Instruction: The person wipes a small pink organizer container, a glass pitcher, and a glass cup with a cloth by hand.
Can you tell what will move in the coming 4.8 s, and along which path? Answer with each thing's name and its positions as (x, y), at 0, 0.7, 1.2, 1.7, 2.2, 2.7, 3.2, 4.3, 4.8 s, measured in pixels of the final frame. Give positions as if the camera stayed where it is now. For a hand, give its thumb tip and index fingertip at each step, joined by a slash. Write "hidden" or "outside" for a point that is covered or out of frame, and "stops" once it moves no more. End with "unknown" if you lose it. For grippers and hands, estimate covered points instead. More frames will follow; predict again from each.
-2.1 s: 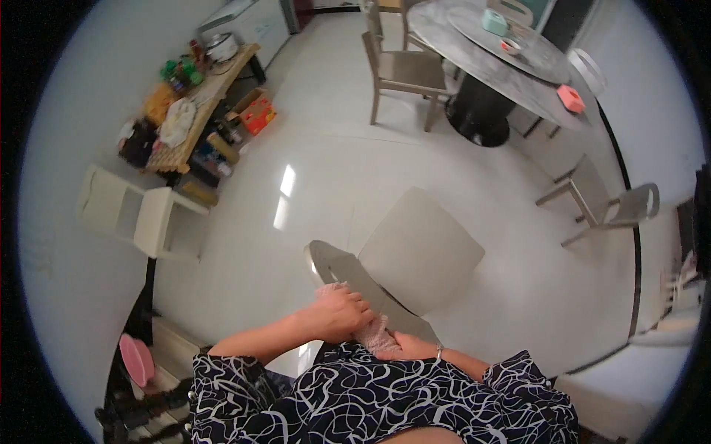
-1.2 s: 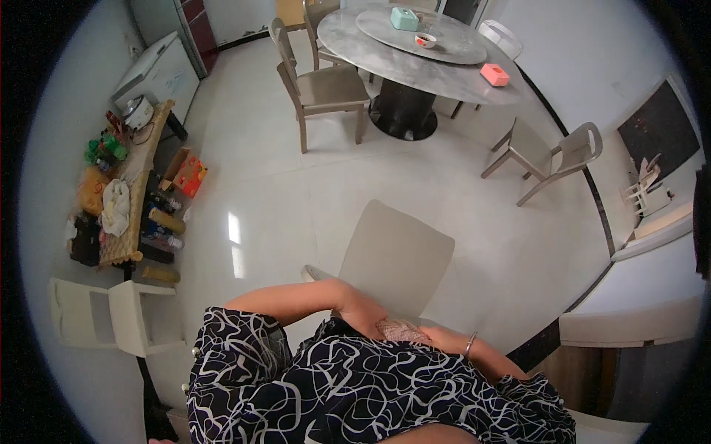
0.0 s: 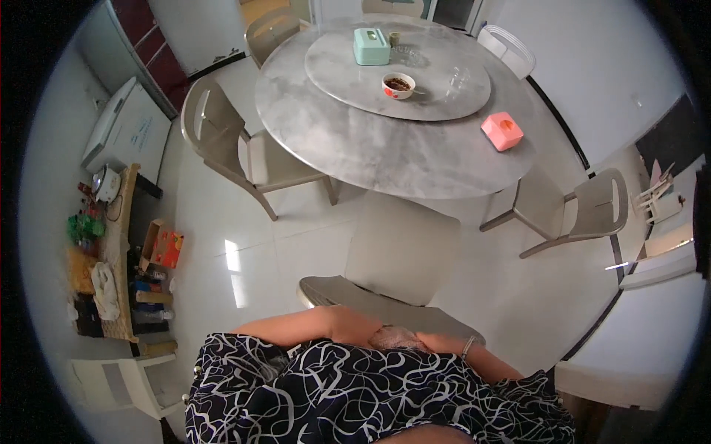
pink cloth: (396, 339) (404, 286) (398, 264) (393, 250) (401, 256) (534, 342) (575, 320) (637, 251) (628, 201)
gray dining chair: (394, 277) (386, 254) (379, 241) (382, 232) (385, 232) (405, 239) stops
left hand: (375, 356)/(372, 336) (381, 289)/(379, 285) (372, 271)/(375, 261) (375, 264)/(390, 246) (386, 267)/(399, 243) (529, 342)/(542, 321) (571, 311)/(571, 306) (635, 254)/(636, 246) (625, 212)/(623, 208)
right hand: (413, 347)/(417, 346) (410, 300)/(419, 288) (407, 272)/(418, 264) (402, 266)/(415, 251) (405, 261)/(418, 248) (531, 360)/(532, 333) (579, 327)/(574, 327) (639, 253)/(639, 249) (631, 197)/(631, 194)

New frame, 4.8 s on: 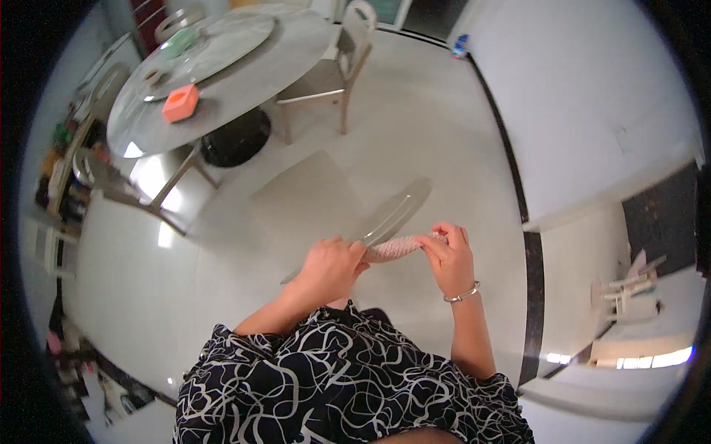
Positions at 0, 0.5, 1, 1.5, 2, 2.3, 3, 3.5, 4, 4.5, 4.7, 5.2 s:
pink cloth: (393, 249) (378, 245) (377, 247) (355, 221) (315, 189) (292, 165) (255, 140) (251, 130) (243, 125) (235, 134) (236, 133) (226, 132)
gray dining chair: (333, 216) (329, 230) (326, 226) (308, 213) (286, 182) (274, 168) (255, 157) (251, 153) (246, 145) stops
left hand: (363, 269)/(359, 257) (364, 256)/(356, 240) (361, 269)/(355, 264) (331, 238)/(327, 238) (290, 200)/(286, 201) (270, 178)/(269, 178) (234, 152)/(232, 152) (232, 140)/(231, 142) (228, 133)/(227, 124) (230, 142)/(218, 139) (231, 141)/(218, 138) (225, 141)/(212, 137)
right hand: (425, 247)/(420, 239) (394, 240)/(385, 224) (403, 246)/(388, 239) (380, 225)/(366, 216) (336, 189)/(327, 183) (314, 161)/(309, 159) (269, 137)/(268, 136) (267, 128)/(264, 128) (262, 127)/(244, 112) (251, 134)/(251, 120) (249, 130)/(250, 120) (237, 123)/(240, 119)

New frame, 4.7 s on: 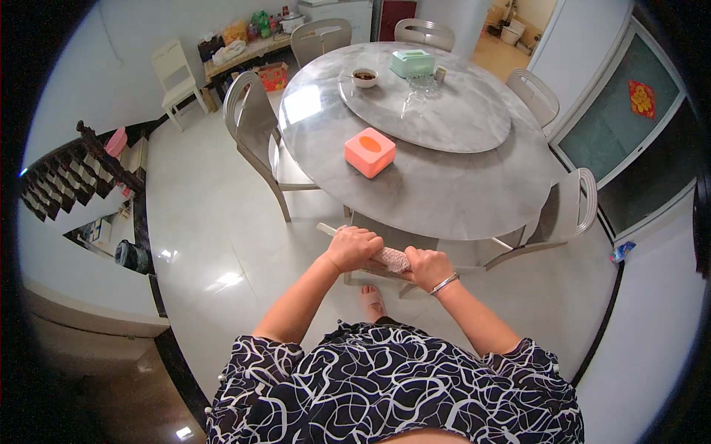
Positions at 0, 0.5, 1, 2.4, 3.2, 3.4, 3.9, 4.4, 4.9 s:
pink cloth: (391, 259) (383, 251) (372, 249) (410, 259) (563, 308) (576, 292) (596, 205) (583, 183) (579, 198)
gray dining chair: (389, 244) (394, 255) (414, 255) (441, 262) (442, 252) stops
gray dining chair: (555, 218) (555, 218) (555, 218) (555, 218) (555, 218) (555, 218) (555, 218) (558, 200) (548, 207)
left hand: (380, 262)/(372, 248) (376, 255)/(367, 242) (363, 255)/(361, 243) (405, 259)/(398, 245) (562, 307)/(557, 304) (576, 288)/(571, 285) (590, 218)/(591, 202) (586, 201)/(581, 187) (579, 206)/(582, 206)
right hand: (405, 266)/(414, 260) (400, 252)/(406, 252) (390, 253)/(394, 253) (426, 258)/(423, 254) (567, 316)/(561, 309) (580, 299)/(574, 291) (601, 202)/(599, 190) (588, 178)/(584, 173) (585, 198)/(573, 194)

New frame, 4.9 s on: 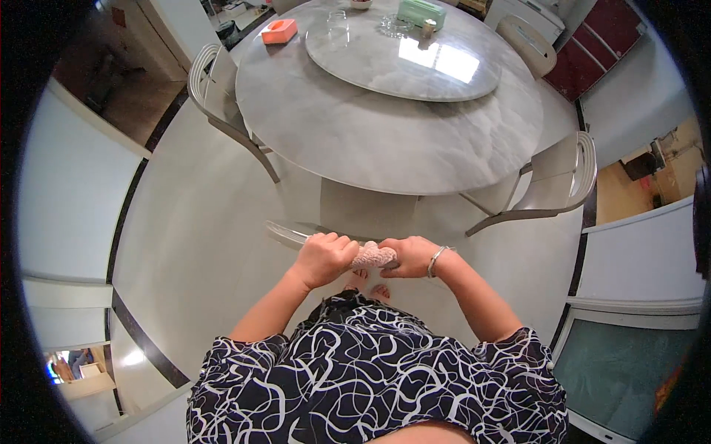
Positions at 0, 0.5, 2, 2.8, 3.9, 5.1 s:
pink cloth: (372, 256) (356, 255) (591, 245) (588, 166) (578, 177) (598, 137)
gray dining chair: (358, 224) (359, 224) (409, 224) stops
gray dining chair: (544, 186) (544, 186) (544, 186) (548, 159) (540, 162) (549, 166)
left hand: (350, 256)/(344, 253) (338, 258)/(333, 254) (588, 240)/(593, 232) (586, 179)/(585, 164) (577, 186)/(576, 183) (599, 139)/(597, 134)
right hand: (385, 275)/(385, 249) (376, 275)/(369, 254) (590, 250)/(587, 240) (589, 159)/(587, 152) (583, 174)/(577, 169) (599, 140)/(595, 135)

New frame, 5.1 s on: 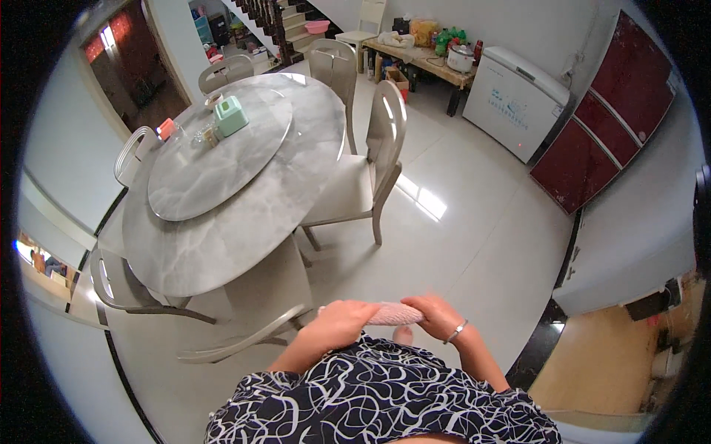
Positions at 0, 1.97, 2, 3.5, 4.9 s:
pink cloth: (392, 314) (395, 123) (395, 124) (398, 105) (338, 50)
gray dining chair: (361, 172) (369, 144) (369, 145) (375, 125) (358, 97)
left hand: (366, 320)/(378, 309) (397, 129)/(393, 125) (396, 130)/(393, 126) (400, 109)/(396, 108) (350, 55)/(342, 55)
right hand: (413, 318)/(403, 306) (392, 117)/(387, 113) (392, 118)/(387, 114) (402, 103)/(392, 102) (334, 46)/(329, 47)

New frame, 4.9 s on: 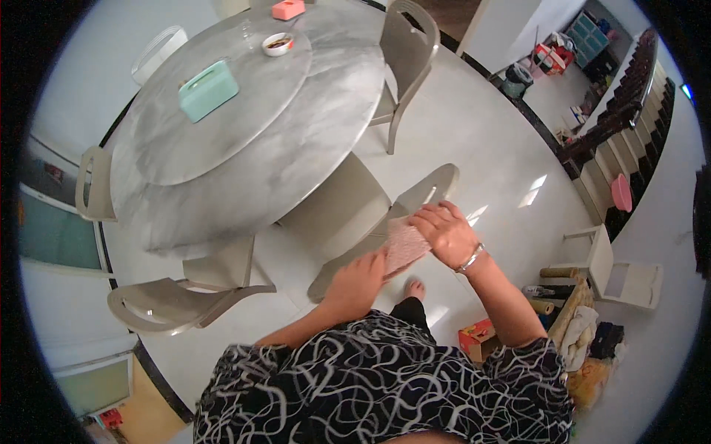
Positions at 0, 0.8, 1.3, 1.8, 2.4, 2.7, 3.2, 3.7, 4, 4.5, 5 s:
pink cloth: (404, 244) (371, 257) (383, 224) (447, 112) (426, 22) (419, 45) (424, 40) (426, 37) (418, 34) (422, 33) (394, 6)
gray dining chair: (404, 67) (404, 67) (404, 67) (404, 67) (412, 32) (397, 41) (402, 39) (402, 29) (401, 33) (393, 25) (393, 3)
gray dining chair: (361, 222) (353, 209) (363, 190) (379, 203) stops
left hand: (382, 279)/(380, 258) (352, 276)/(346, 274) (395, 234)/(382, 225) (453, 125)/(448, 122) (428, 36)/(423, 25) (429, 51)/(415, 52) (438, 40)/(426, 40) (443, 32)/(426, 34) (427, 40)/(421, 39) (426, 37)/(426, 34) (400, 7)/(398, 4)
right hand: (428, 230)/(417, 216) (398, 237)/(398, 229) (398, 226)/(392, 215) (453, 106)/(446, 99) (428, 15)/(424, 12) (419, 38)/(413, 37) (428, 32)/(421, 37) (433, 39)/(419, 38) (418, 29)/(410, 29) (421, 31)/(411, 31) (389, 6)/(383, 6)

